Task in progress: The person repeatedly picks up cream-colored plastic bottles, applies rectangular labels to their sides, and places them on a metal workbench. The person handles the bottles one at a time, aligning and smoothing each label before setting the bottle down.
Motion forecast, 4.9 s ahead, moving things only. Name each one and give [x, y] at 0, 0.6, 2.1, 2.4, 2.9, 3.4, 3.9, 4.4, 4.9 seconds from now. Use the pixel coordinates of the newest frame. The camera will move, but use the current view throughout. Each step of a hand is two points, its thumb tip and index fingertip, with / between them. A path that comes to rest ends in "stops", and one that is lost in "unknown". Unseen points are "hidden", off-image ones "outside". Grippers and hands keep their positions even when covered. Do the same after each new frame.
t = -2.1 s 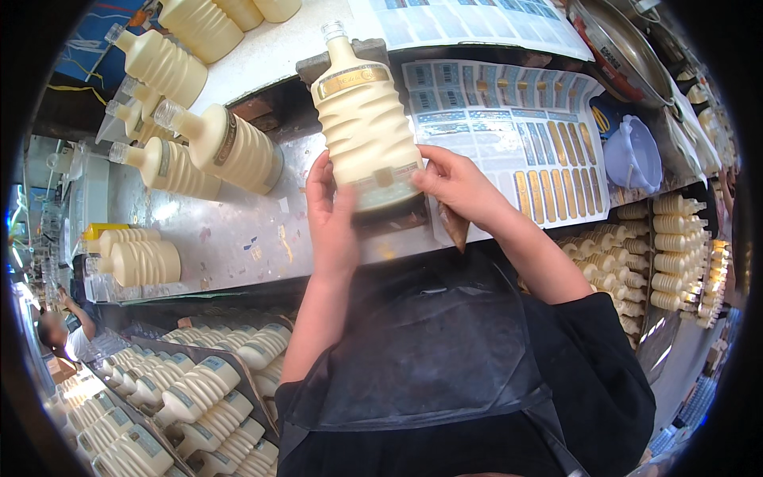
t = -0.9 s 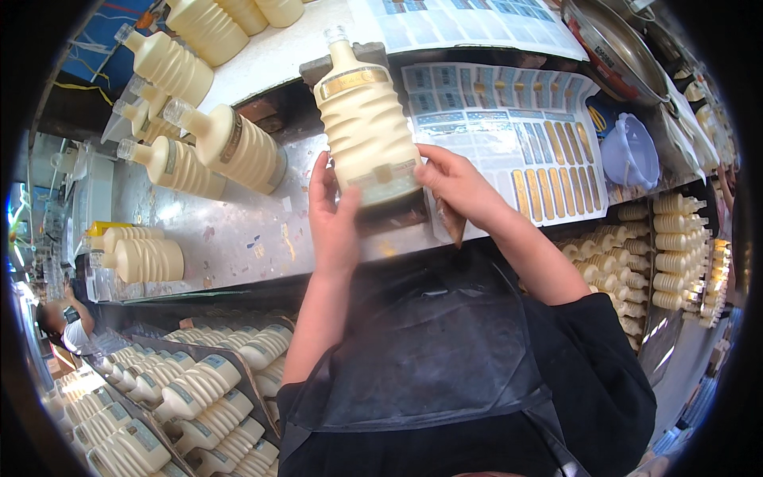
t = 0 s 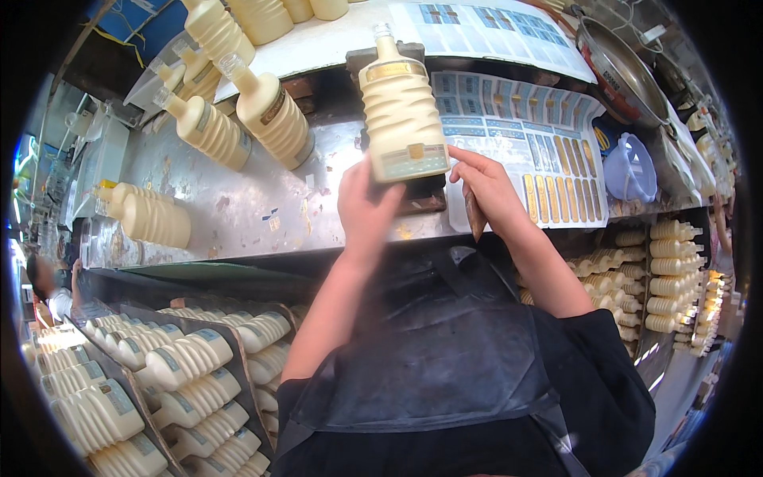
flat brown scraper: [475, 215] [478, 220] [466, 210] [465, 210] [467, 211] [436, 126] [431, 157] [464, 159] [401, 188]
left hand: [399, 185]/[374, 150] [396, 183]/[371, 151] [384, 165]/[368, 149] [384, 164]/[368, 149] [385, 164]/[369, 148] [390, 173]/[368, 149] [399, 164]/[359, 144] [367, 161]/[365, 145] [381, 164]/[370, 147]
right hand: [458, 165]/[444, 149] [461, 176]/[444, 150] [437, 153]/[428, 155] [438, 153]/[429, 160] [446, 154]/[438, 157] [449, 149]/[438, 129] [445, 161]/[449, 133] [466, 160]/[471, 135] [434, 191]/[424, 178]

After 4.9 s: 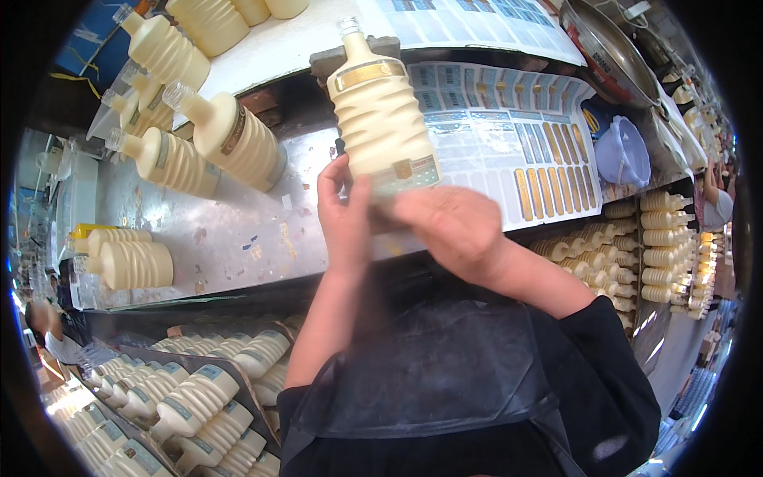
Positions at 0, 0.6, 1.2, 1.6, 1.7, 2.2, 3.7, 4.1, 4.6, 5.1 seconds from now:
flat brown scraper: [387, 212] hidden hidden hidden [394, 180] [447, 183] [424, 198] [417, 189] [407, 177] [426, 171]
left hand: [361, 178]/[347, 158] [339, 179]/[359, 159] [334, 183]/[356, 162] [327, 185]/[350, 163] [329, 186]/[348, 163] [355, 171]/[334, 155] [387, 205]/[344, 166] [399, 197]/[358, 161] [396, 191]/[367, 158] [402, 199]/[361, 162]
right hand: [424, 210]/[412, 200] [402, 238]/[379, 222] [391, 236]/[372, 222] [388, 225]/[371, 205] [414, 193]/[411, 169] [449, 170]/[453, 155] [444, 201]/[442, 192] [430, 221]/[416, 203] [418, 225]/[404, 210] [426, 170]/[434, 155]

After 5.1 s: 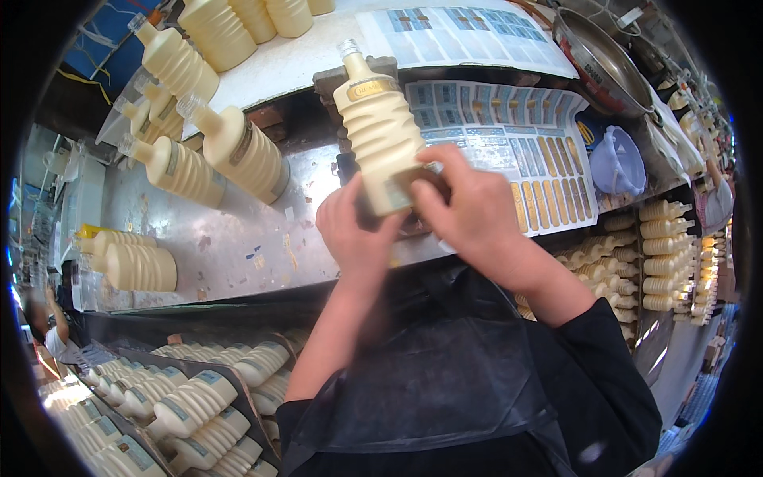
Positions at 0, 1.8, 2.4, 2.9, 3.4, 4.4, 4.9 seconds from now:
cream ribbed bottle with gold and blue labels: [381, 138] [375, 146] [376, 152] [349, 131] [322, 200] [128, 167] [136, 153]
flat brown scraper: [421, 184] [455, 175] [414, 117] [391, 160] [445, 171] [499, 157] [478, 163]
left hand: [400, 213]/[361, 176] [320, 173]/[322, 157] [325, 94]/[342, 95] [320, 85]/[330, 87] [260, 177]/[253, 159] [105, 151]/[100, 163] [120, 129]/[111, 137]
right hand: [420, 183]/[428, 169] [467, 167]/[468, 149] [422, 100]/[419, 89] [379, 203]/[359, 179] [456, 153]/[444, 120] [503, 138]/[499, 124] [482, 147]/[477, 134]

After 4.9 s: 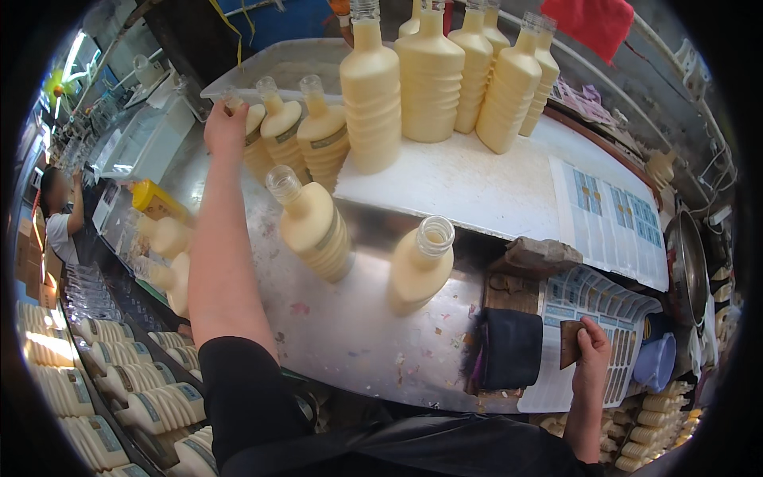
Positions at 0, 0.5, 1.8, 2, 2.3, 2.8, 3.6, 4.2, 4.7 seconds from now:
cream ribbed bottle with gold and blue labels: [254, 143] [260, 125] [260, 125] [260, 125] [260, 125] [260, 125] hidden hidden hidden
flat brown scraper: [571, 342] [565, 333] [544, 389] [542, 378] [537, 384] [689, 296] [673, 296] [658, 296] [605, 362]
cream ribbed bottle: [179, 284] [179, 284] [529, 316] [509, 304] [510, 307] [500, 302] [493, 309] [512, 310] [522, 310]
left hand: [247, 103]/[230, 102] [136, 224]/[106, 228] [571, 258]/[561, 216] [534, 329]/[507, 269] [536, 339]/[503, 279] [513, 343]/[489, 284] [498, 347]/[481, 289] [512, 345]/[488, 286] [524, 343]/[495, 284]
right hand: [581, 332]/[582, 317] [573, 316]/[571, 299] [533, 359]/[540, 317] [533, 346]/[530, 307] [533, 346]/[536, 314] [706, 268]/[703, 264] [684, 262]/[681, 278] [650, 264]/[642, 258] [604, 326]/[600, 316]

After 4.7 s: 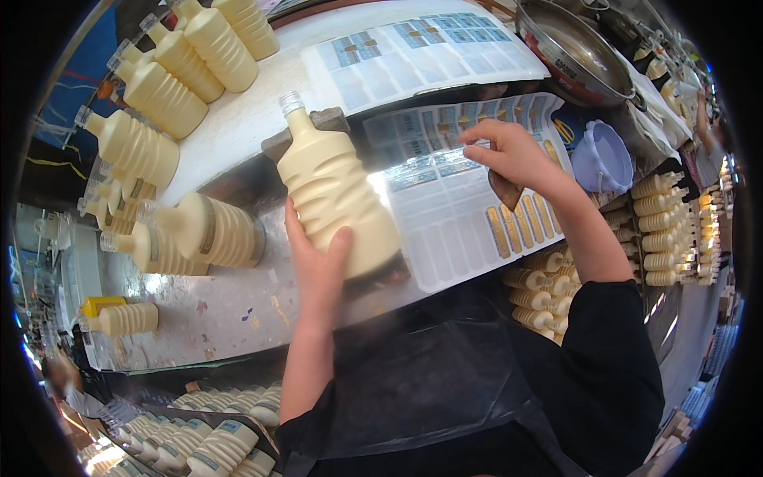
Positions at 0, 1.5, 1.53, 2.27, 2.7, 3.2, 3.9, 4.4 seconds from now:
flat brown scraper: [505, 190] hidden hidden [486, 301] [474, 288] [448, 269] [399, 189] [397, 186]
narrow blue rectangular label: hidden [420, 208] [420, 213] [444, 257] [410, 225] [369, 195] [316, 159] [320, 157]
left hand: [346, 230]/[294, 195] [339, 226]/[287, 199] [337, 227]/[284, 201] [401, 277]/[396, 270] [415, 241]/[401, 229] [374, 224]/[362, 221] [284, 167]/[283, 163] [293, 164]/[287, 161]
right hand: [467, 153]/[462, 147] [450, 246]/[434, 227] [449, 252]/[433, 233] [456, 273]/[457, 268] [439, 238]/[409, 220] [396, 228]/[375, 201] [347, 155]/[352, 152] [348, 139]/[354, 143]

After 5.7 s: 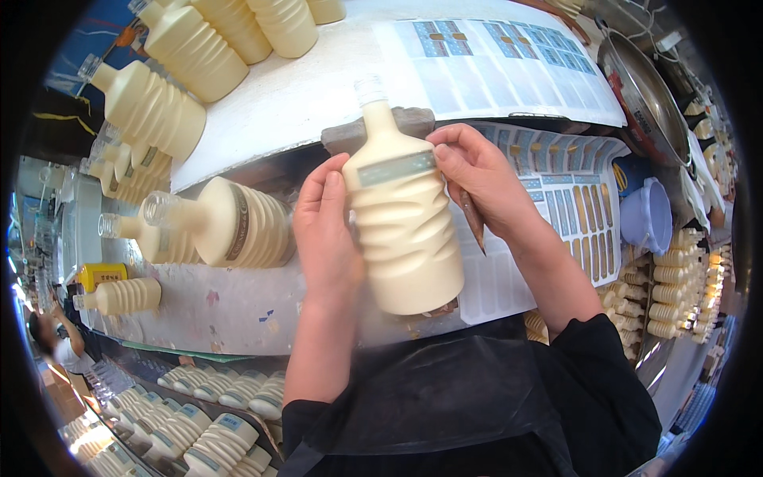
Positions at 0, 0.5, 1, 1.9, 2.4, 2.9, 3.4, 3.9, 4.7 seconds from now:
flat brown scraper: [470, 215] [490, 214] [493, 224] [471, 217] [495, 227] [476, 257] [461, 228] stops
narrow blue rectangular label: [396, 168] [404, 167] [404, 167] [402, 168] [405, 168] [388, 171] [384, 172] [385, 172] [378, 174]
left hand: [338, 172]/[341, 158] [357, 191]/[341, 163] [388, 196]/[348, 165] [381, 178]/[354, 157] [414, 217]/[361, 171] [391, 221]/[354, 171] [333, 177]/[339, 162] [333, 175]/[338, 164] [325, 177]/[337, 162]
right hand: [429, 148]/[426, 142] [450, 144]/[438, 147] [453, 162]/[440, 150] [429, 153]/[431, 143] [456, 168]/[434, 167] [445, 187]/[421, 165] [417, 156]/[421, 148] [415, 157]/[421, 147] [414, 159]/[416, 150]

